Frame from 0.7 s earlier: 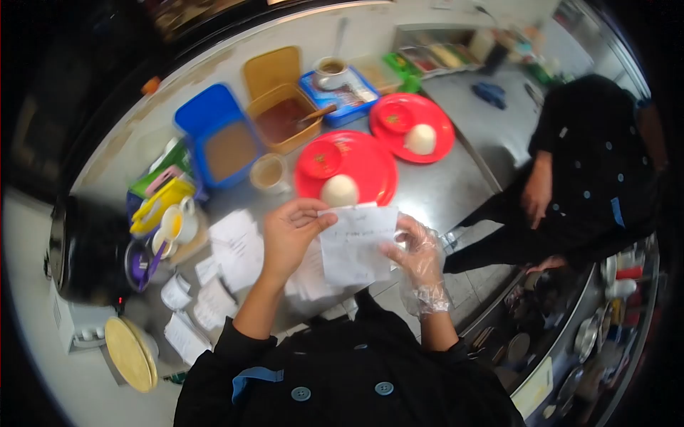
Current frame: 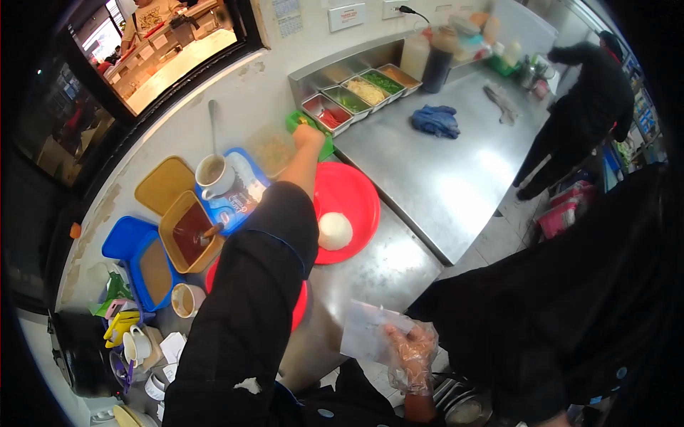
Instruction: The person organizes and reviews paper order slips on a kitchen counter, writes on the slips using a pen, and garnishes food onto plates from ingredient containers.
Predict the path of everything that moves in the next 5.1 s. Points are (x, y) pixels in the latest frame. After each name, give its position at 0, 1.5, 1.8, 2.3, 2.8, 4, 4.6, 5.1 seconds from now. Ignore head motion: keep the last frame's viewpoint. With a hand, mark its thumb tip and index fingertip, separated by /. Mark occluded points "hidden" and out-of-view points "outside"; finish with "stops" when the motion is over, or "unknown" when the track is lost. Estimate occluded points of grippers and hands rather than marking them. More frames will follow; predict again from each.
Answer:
white paper order slip: (376, 333) (354, 309) (365, 310) (380, 301) (404, 298) outside outside (171, 422)
black-framed sliding window pane: (69, 123) (69, 123) (69, 123) (69, 123) (48, 97) (31, 267) stops
left hand: (318, 132)/(311, 134) (337, 143)/(332, 151) (326, 156)/(322, 156) (272, 108)/(236, 89) (121, 85)/(95, 85) (145, 420)/(134, 408) outside outside/(158, 425)
right hand: (388, 326)/(391, 320) (365, 302)/(369, 299) (375, 305)/(379, 302) (394, 295)/(397, 293) (414, 295)/(423, 293) outside/(161, 422) outside/(184, 425) outside/(175, 423)

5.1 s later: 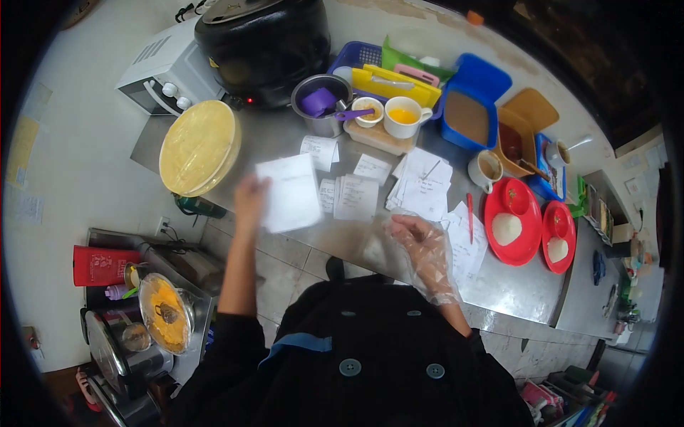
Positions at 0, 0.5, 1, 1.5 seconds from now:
left hand: (271, 180)/(269, 177) (292, 181)/(288, 166) (312, 189)/(312, 183) (341, 197)/(346, 189)
right hand: (397, 228)/(395, 219) (434, 236)/(431, 231) (460, 242)/(459, 235) (465, 273)/(474, 260)

